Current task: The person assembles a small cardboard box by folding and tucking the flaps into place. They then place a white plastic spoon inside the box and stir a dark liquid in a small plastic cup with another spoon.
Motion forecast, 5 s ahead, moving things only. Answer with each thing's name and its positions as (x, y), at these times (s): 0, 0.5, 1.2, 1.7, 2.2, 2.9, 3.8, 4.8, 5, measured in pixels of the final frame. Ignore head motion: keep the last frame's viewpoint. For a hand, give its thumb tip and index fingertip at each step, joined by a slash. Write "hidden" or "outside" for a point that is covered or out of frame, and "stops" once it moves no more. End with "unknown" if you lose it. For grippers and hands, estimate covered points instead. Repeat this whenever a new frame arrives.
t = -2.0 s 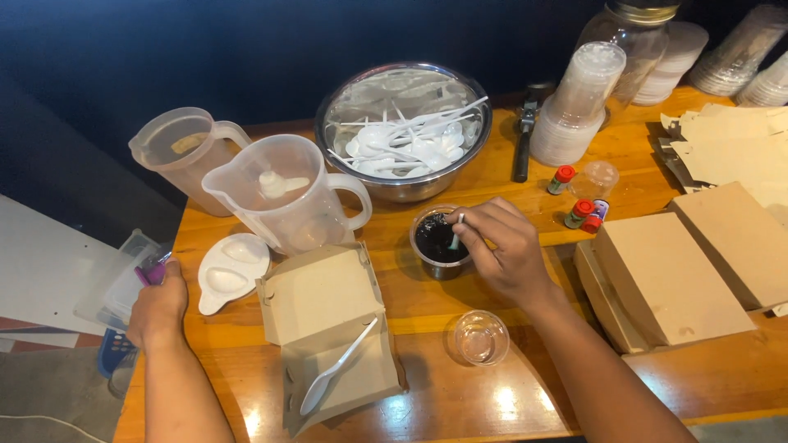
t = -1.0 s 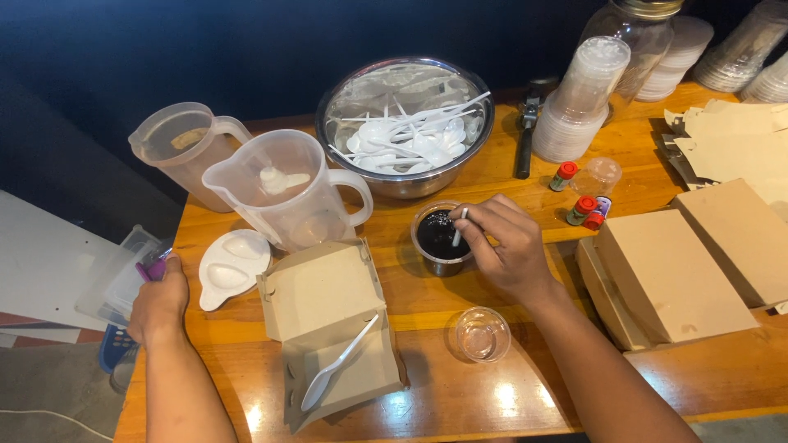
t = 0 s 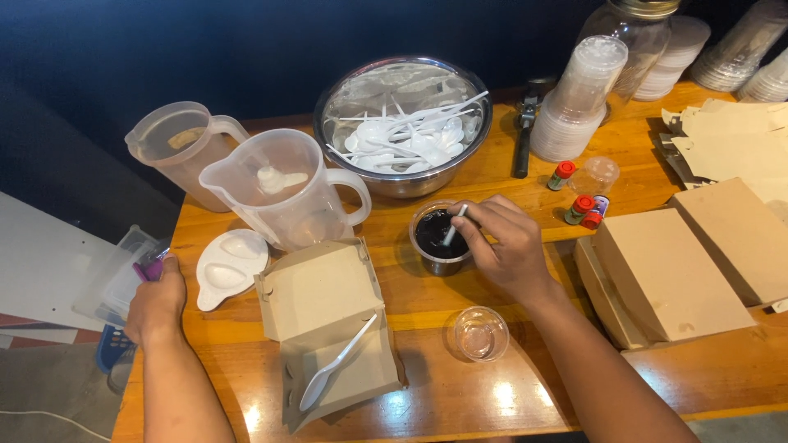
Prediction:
white plastic stirring spoon: (454, 228) (453, 224) (462, 220) (464, 224) (462, 212) (470, 230) (469, 227) (475, 227) (475, 230)
open cardboard clamshell box: (331, 329) (331, 329) (331, 329) (330, 333) (308, 328) stops
white plastic spoon: (336, 363) (336, 363) (336, 363) (338, 361) (309, 365) stops
left hand: (165, 253)/(168, 298) (167, 252)/(167, 296) (178, 234)/(183, 243) (404, 382)/(412, 373) (474, 266)/(395, 206) (475, 268)/(411, 202) (485, 262)/(434, 212) stops
right hand: (453, 219)/(453, 209) (454, 219)/(448, 204) (462, 215)/(458, 207) (463, 216)/(458, 209) (463, 203)/(456, 192) (473, 222)/(467, 214) (475, 219)/(468, 216) (479, 216)/(471, 218) (482, 217)/(472, 214)

